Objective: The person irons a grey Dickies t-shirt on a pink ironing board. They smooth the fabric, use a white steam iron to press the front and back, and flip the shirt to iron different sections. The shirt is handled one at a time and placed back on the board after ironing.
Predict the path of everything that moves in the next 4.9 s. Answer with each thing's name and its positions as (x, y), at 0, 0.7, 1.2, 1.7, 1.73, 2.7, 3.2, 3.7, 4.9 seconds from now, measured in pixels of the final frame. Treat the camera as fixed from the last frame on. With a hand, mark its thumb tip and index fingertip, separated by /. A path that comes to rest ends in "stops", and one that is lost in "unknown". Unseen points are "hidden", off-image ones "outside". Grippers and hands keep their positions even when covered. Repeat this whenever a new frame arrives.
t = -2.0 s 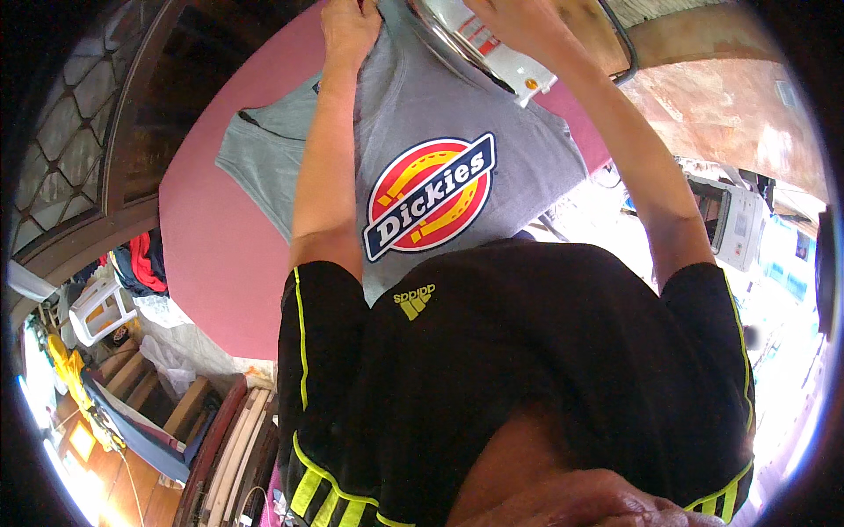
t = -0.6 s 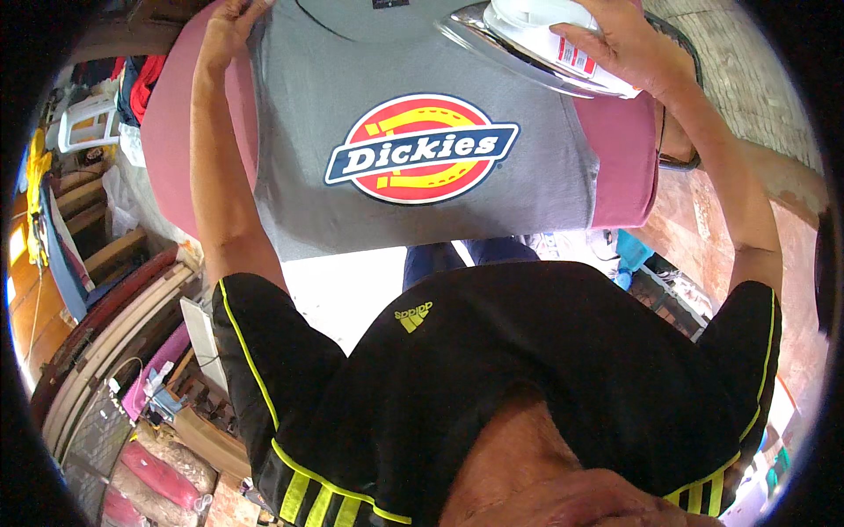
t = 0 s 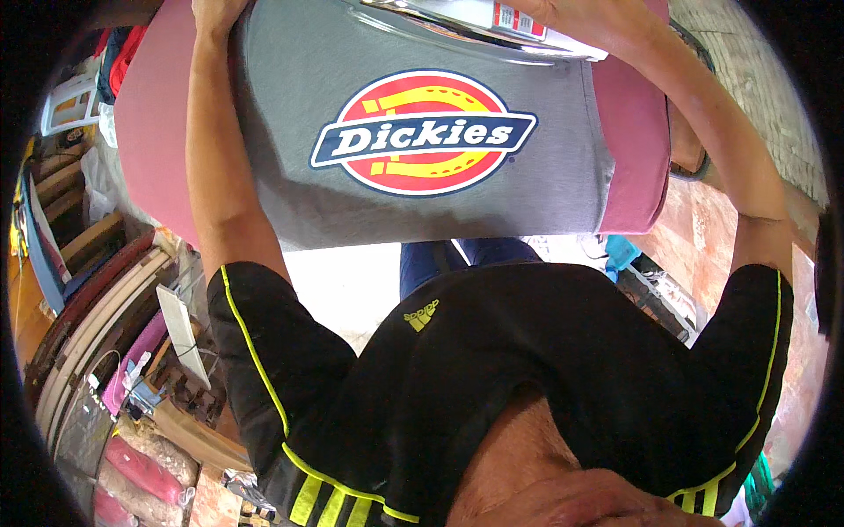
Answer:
white steam iron: (488, 24) (364, 30) (353, 1) outside outside outside outside outside (235, 119)
left hand: outside outside outside outside outside outside outside outside (241, 212)/(220, 204)
right hand: outside (344, 6)/outside outside outside outside outside outside outside (232, 117)/(232, 79)

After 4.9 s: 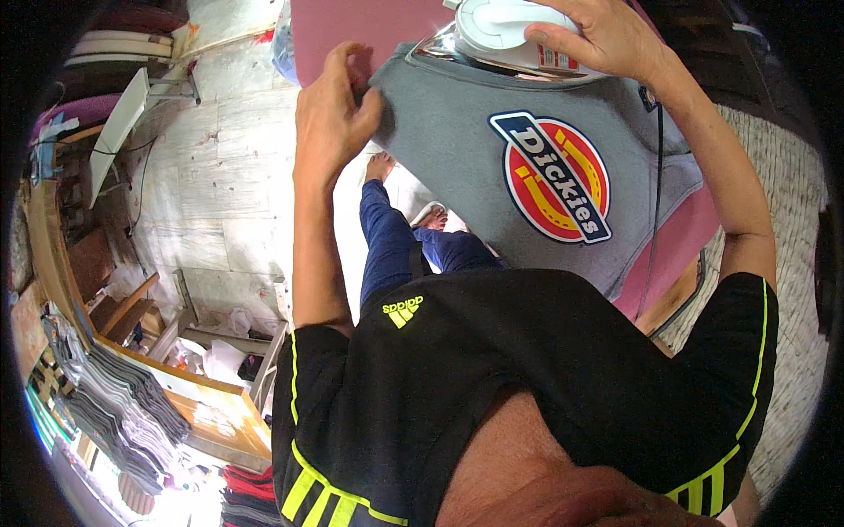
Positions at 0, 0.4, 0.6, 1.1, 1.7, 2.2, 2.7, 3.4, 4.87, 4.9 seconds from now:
white steam iron: (521, 40) (449, 51) (417, 60) (718, 122) (649, 100) (597, 53) (585, 63) (593, 56) (657, 159) (659, 168)
left hand: (375, 75)/(366, 48) (337, 103)/(313, 82) (300, 108)/(279, 101) (610, 247)/(632, 206) (516, 76)/(523, 45) (502, 78)/(511, 37) (507, 80)/(516, 39) unknown
right hand: (533, 40)/(557, 27) (466, 57)/(484, 30) (425, 63)/(442, 31) (749, 58)/(733, 70) (681, 65)/(677, 71) (636, 8)/(638, 22) (630, 20)/(638, 34) (640, 13)/(643, 30) (682, 143)/(682, 132) (683, 147)/(682, 136)

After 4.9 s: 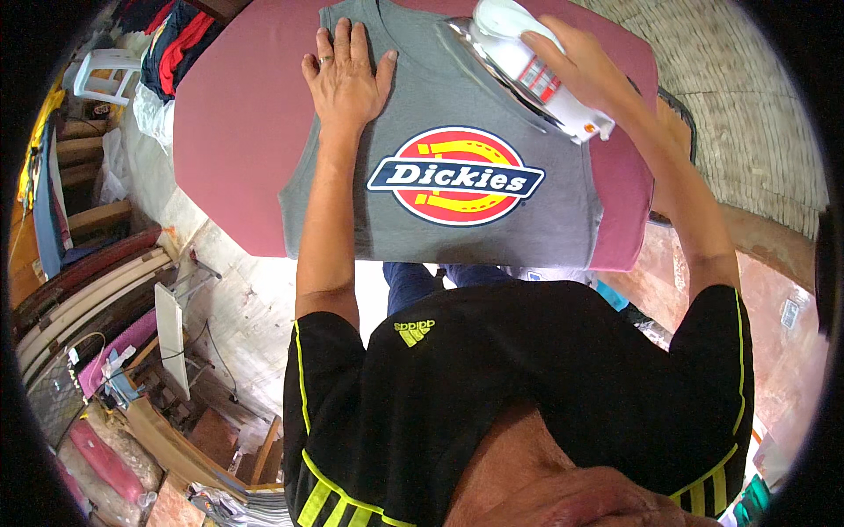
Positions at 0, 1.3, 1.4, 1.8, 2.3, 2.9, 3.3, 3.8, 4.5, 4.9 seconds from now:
white steam iron: (534, 75) (537, 67) (536, 73) (469, 84) (488, 74) (389, 42) (390, 52) (304, 174) (627, 73) (576, 86)
left hand: (392, 53)/(359, 22) (390, 54)/(364, 23) (389, 52)/(365, 20) (356, 50)/(355, 24) (348, 22)/outside (317, 176)/(296, 165) (303, 186)/(293, 183) (256, 216)/(252, 211) (630, 271)/(642, 243) (474, 143)/(468, 115)
right hand: (527, 39)/(529, 25) (524, 32)/(537, 33) (533, 44)/(541, 38) (466, 64)/(475, 44) (476, 47)/(488, 42) outside (368, 16)/(387, 19) (314, 168)/(310, 141) (632, 2)/(633, 23) (582, 59)/(584, 51)

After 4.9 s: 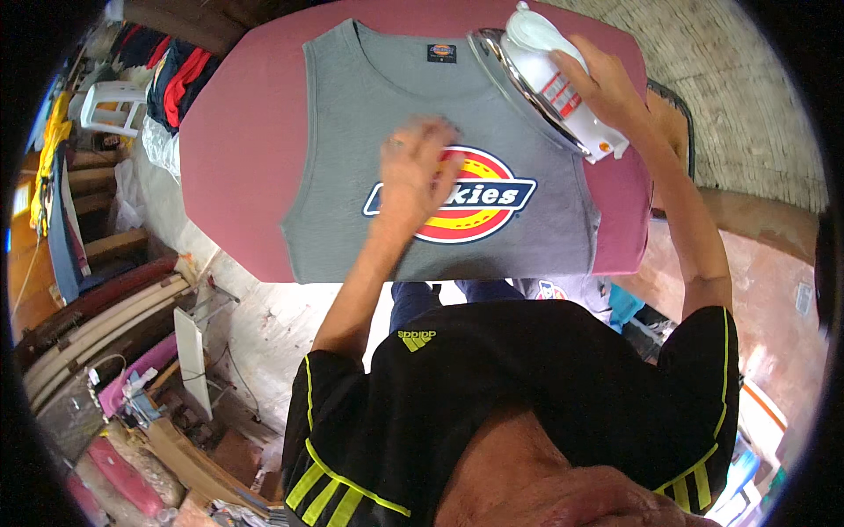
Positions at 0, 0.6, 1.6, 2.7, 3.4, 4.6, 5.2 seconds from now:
white steam iron: (554, 90) (581, 100) (435, 100) (364, 92) (429, 90) (673, 156) (679, 212)
left hand: (460, 161)/(451, 134) (421, 124)/(377, 79) (330, 131)/(300, 108) unknown
right hand: (554, 61)/(557, 52) (602, 57)/(612, 60) (415, 28)/(433, 22) (350, 19)/(378, 15) (388, 14)/(410, 15) (685, 132)/(685, 131) (584, 226)/(599, 224)

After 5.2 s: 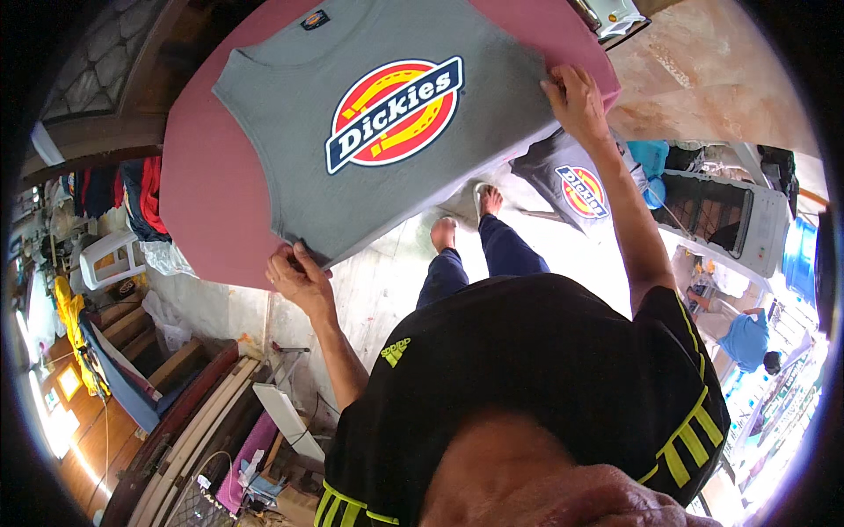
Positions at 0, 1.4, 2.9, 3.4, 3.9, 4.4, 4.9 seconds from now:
grey Dickies sleeveless shirt: (389, 116) (648, 194) (589, 178) stops
left hand: (299, 245)/(294, 251) (567, 103)/(571, 98) (532, 169)/(532, 148) (556, 208)/(554, 182) (404, 248)/(391, 246) (278, 240)/(273, 240) (259, 231)/(253, 237)
right hand: (543, 81)/(556, 73) (698, 258)/(699, 254) (604, 228)/(618, 219) (567, 140)/(576, 122) (518, 202)/(501, 196) (342, 155)/(329, 129) (352, 153)/(348, 115)

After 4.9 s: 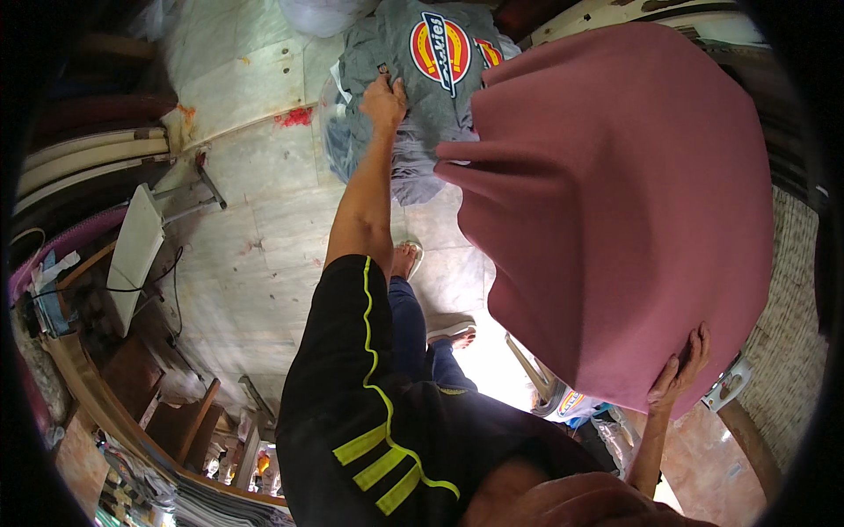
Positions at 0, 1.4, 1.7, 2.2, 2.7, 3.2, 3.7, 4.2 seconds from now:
grey Dickies sleeveless shirt: (425, 72) outside outside (771, 384) (733, 328) (768, 367) (737, 501) outside
left hand: (403, 82)/(386, 73) outside unknown
right hand: (677, 356)/(695, 329) (560, 448)/(556, 429) (617, 454)/(607, 437) (706, 419)/(713, 402) (697, 353)/(707, 344) (751, 357)/(759, 345) unknown

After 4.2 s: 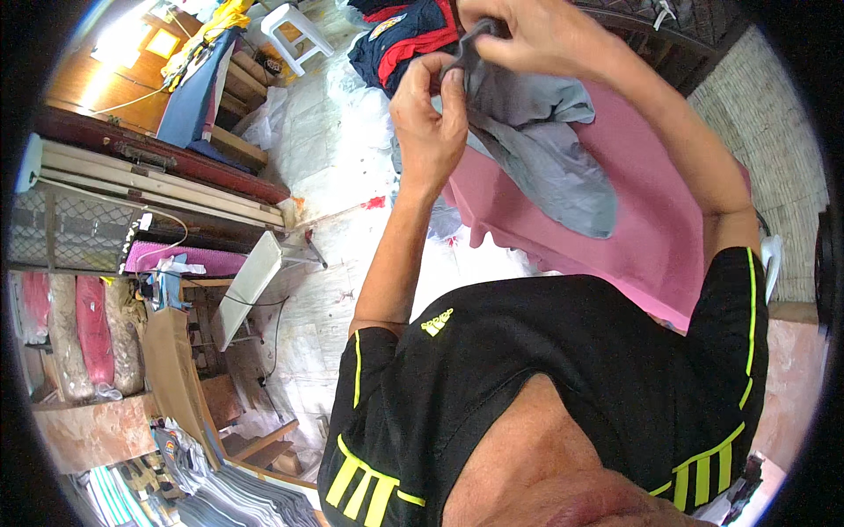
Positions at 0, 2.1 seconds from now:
grey Dickies sleeveless shirt: (530, 138) (425, 332)
left hand: (457, 72)/(454, 69) (342, 434)/(343, 439)
right hand: (482, 37)/(493, 32) (443, 202)/(447, 195)

